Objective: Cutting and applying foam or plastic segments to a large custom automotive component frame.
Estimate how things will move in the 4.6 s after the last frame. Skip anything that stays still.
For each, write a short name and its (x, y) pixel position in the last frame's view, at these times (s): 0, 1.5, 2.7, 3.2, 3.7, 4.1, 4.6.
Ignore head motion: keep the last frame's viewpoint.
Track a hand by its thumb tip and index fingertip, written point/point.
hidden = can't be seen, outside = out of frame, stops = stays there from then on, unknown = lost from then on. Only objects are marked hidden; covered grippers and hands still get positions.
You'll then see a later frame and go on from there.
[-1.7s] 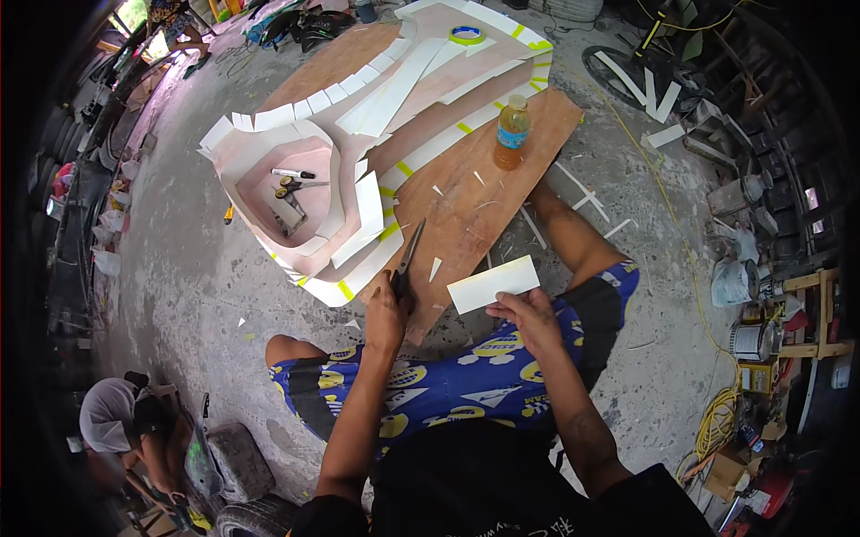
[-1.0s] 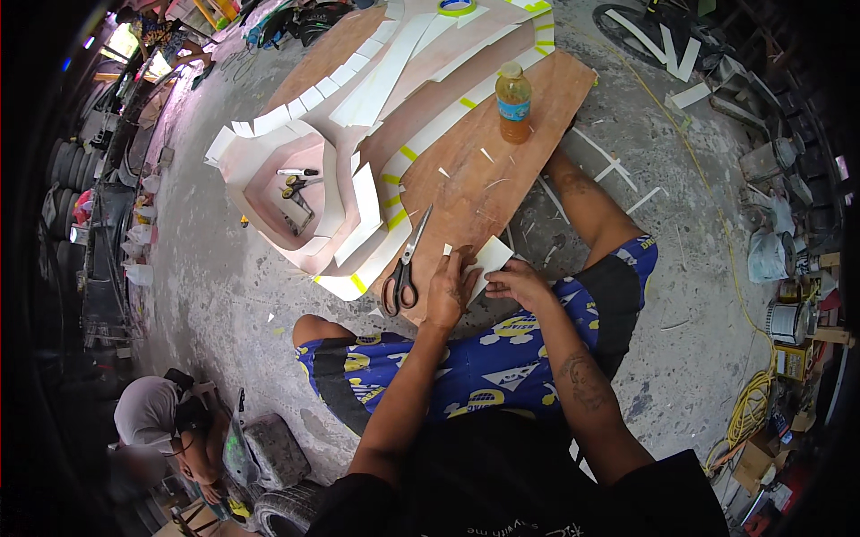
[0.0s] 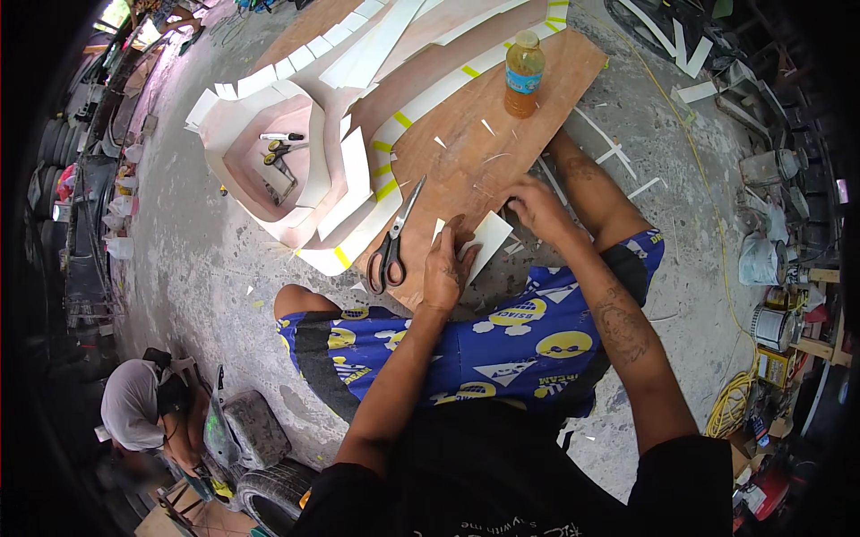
white plastic strip: (486, 239) (519, 198) (514, 202) (516, 204) (528, 194) stops
left hand: (476, 247)/(462, 217) (510, 191)/(493, 164) (484, 209)/(505, 177) (494, 217)/(507, 179) (511, 190)/(505, 162) stops
right hand: (509, 205)/(506, 195) (526, 179)/(519, 172) (529, 180)/(528, 173) (532, 188)/(529, 175) (531, 181)/(527, 173) stops

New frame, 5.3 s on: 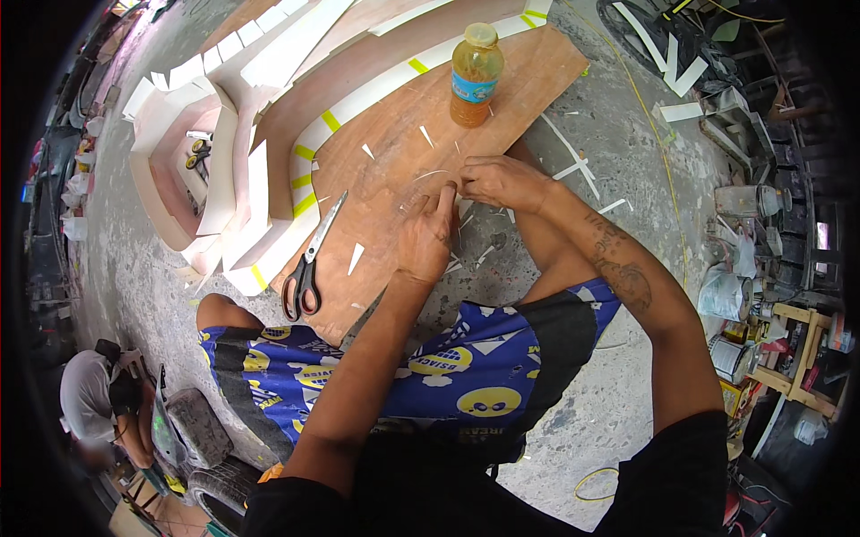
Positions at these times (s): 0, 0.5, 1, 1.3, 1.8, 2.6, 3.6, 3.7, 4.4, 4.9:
white plastic strip: (464, 209) (463, 213) (443, 222) (447, 225) (446, 230) (446, 230) (443, 226) (444, 224) (435, 231) (433, 230)
left hand: (456, 206)/(454, 186) (454, 205)/(451, 185) (429, 234)/(422, 204) (433, 233)/(428, 204) (433, 232)/(429, 206) (435, 233)/(431, 206) (432, 233)/(430, 204) (432, 233)/(433, 205) (420, 247)/(414, 223) (419, 245)/(417, 230)
right hand: (470, 199)/(470, 193) (460, 204)/(449, 191) (471, 202)/(455, 196) (462, 208)/(458, 201) (459, 215)/(455, 208) (455, 215)/(452, 209) (452, 215)/(454, 208) (452, 216)/(457, 208) (452, 217)/(443, 209) (456, 218)/(441, 212)

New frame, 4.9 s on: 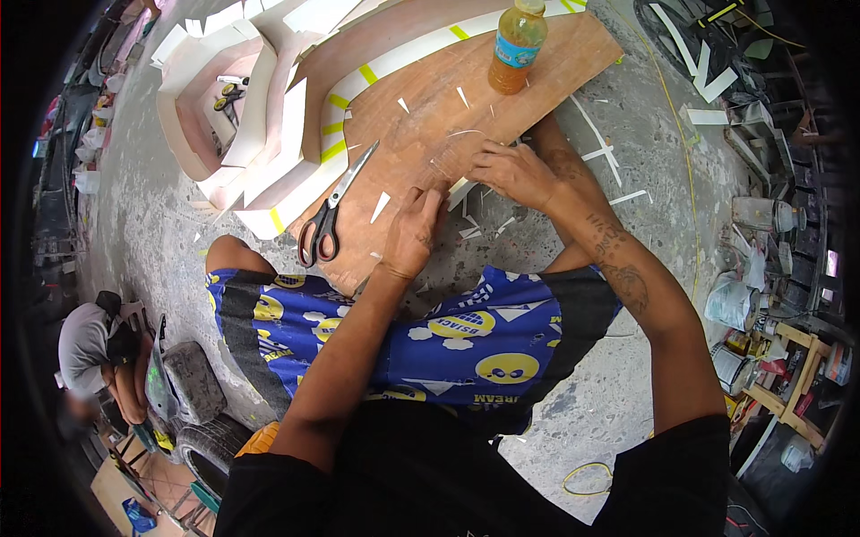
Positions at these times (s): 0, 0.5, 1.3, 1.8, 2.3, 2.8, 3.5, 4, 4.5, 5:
large black-handled scissors: (332, 204) (332, 204) (332, 204) (332, 204) (332, 204) (332, 204) (336, 206) (326, 264) (346, 315) (343, 316)
white plastic strip: (460, 191) (465, 192) (482, 178) (450, 276) (445, 304) (464, 334) (445, 270) (439, 248) (412, 248) (402, 254)
left hand: (445, 204)/(445, 188) (444, 206)/(439, 190) (445, 198)/(427, 171) (456, 281)/(443, 246) (441, 315)/(431, 281) (452, 336)/(452, 297) (333, 234)/(322, 218) (322, 296)/(308, 259) (338, 341)/(335, 260) (342, 343)/(345, 264)
right hand: (483, 183)/(469, 175) (483, 179)/(475, 170) (514, 177)/(524, 154) (474, 288)/(480, 247) (478, 307)/(473, 288) (504, 331)/(506, 309) (461, 304)/(471, 264) (455, 264)/(450, 257) (430, 261)/(427, 260) (418, 265)/(415, 264)

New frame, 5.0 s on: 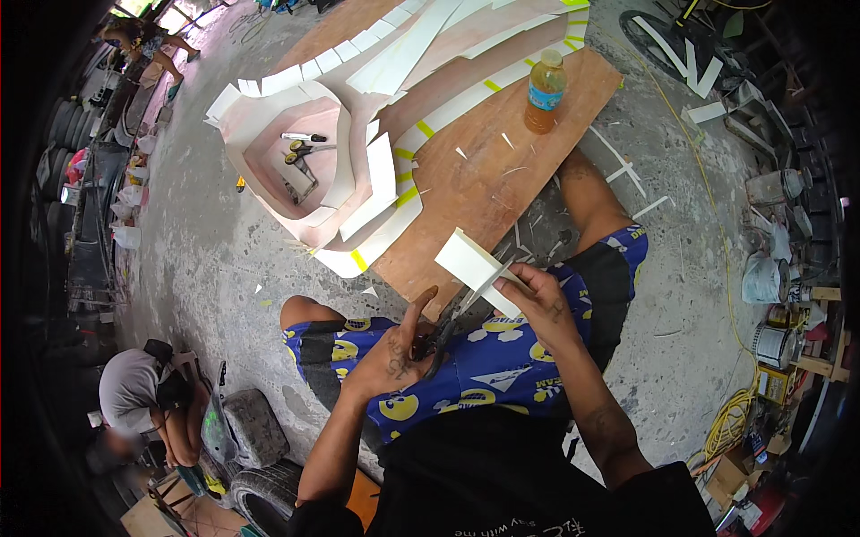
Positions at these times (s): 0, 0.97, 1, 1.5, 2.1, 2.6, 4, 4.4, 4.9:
large black-handled scissors: (454, 315) (458, 259) (457, 259) (466, 236) (460, 241) stops
white plastic strip: (482, 274) (498, 234) (499, 232) (529, 234) (501, 278) (475, 313) (434, 307) (370, 322) (313, 251)
left hand: (433, 359)/(433, 288) (448, 302)/(442, 253) (448, 294)/(437, 251) (450, 261)/(436, 226) (436, 259)/(418, 227) (447, 310)/(420, 259) (393, 305)/(365, 258) (357, 320)/(323, 283) (307, 254)/(297, 242)
right hand: (498, 280)/(493, 282) (490, 232)/(489, 226) (494, 232)/(493, 224) (529, 239)/(531, 217) (505, 276)/(499, 255) (485, 312)/(474, 285) (456, 298)/(450, 279) (381, 315)/(377, 297) (327, 234)/(313, 226)

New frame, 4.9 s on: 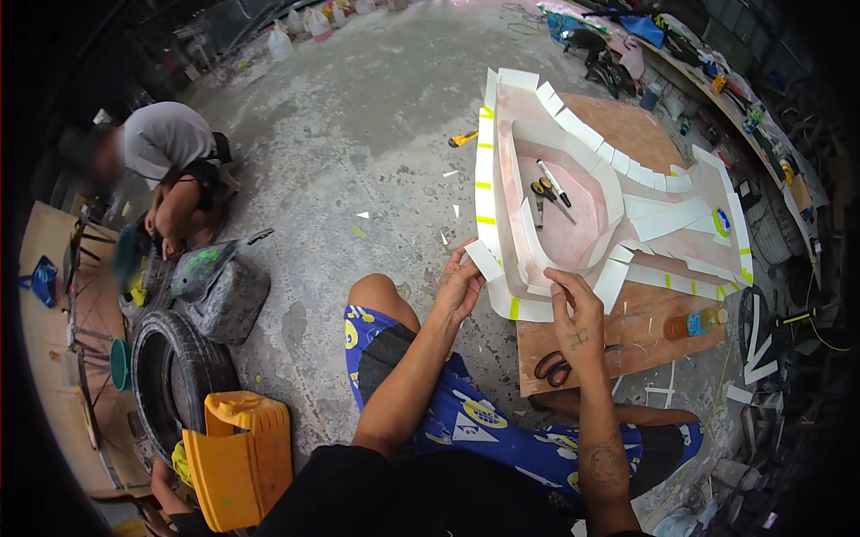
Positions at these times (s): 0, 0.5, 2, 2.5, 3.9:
white plastic strip: (484, 260) (500, 266) (520, 268) (515, 263) (512, 259)
left hand: (481, 259)/(474, 238) (499, 259)/(492, 236) (514, 258)/(504, 238) (513, 258)/(504, 237) unknown
right hand: (559, 288)/(552, 271) (514, 304)/(539, 266) (519, 288)/(530, 266) (523, 283)/(537, 259) (523, 284)/(534, 257)

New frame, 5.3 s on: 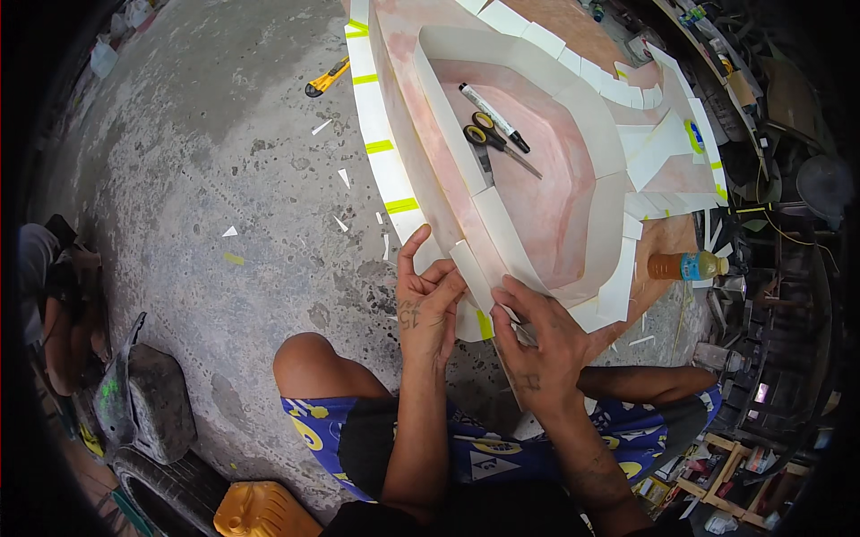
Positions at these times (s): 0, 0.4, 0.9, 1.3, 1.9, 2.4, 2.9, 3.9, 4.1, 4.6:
white plastic strip: (473, 277) (474, 275) (474, 275) (477, 274) (477, 271) (479, 268) (475, 266) (480, 264) stops
left hand: (464, 267)/(427, 228) (462, 268)/(428, 229) (463, 270)/(427, 235) (465, 270)/(431, 236) (469, 268)/(437, 236) (474, 267)/(443, 242) (482, 281)/(453, 254) (493, 293)/(461, 261) stops

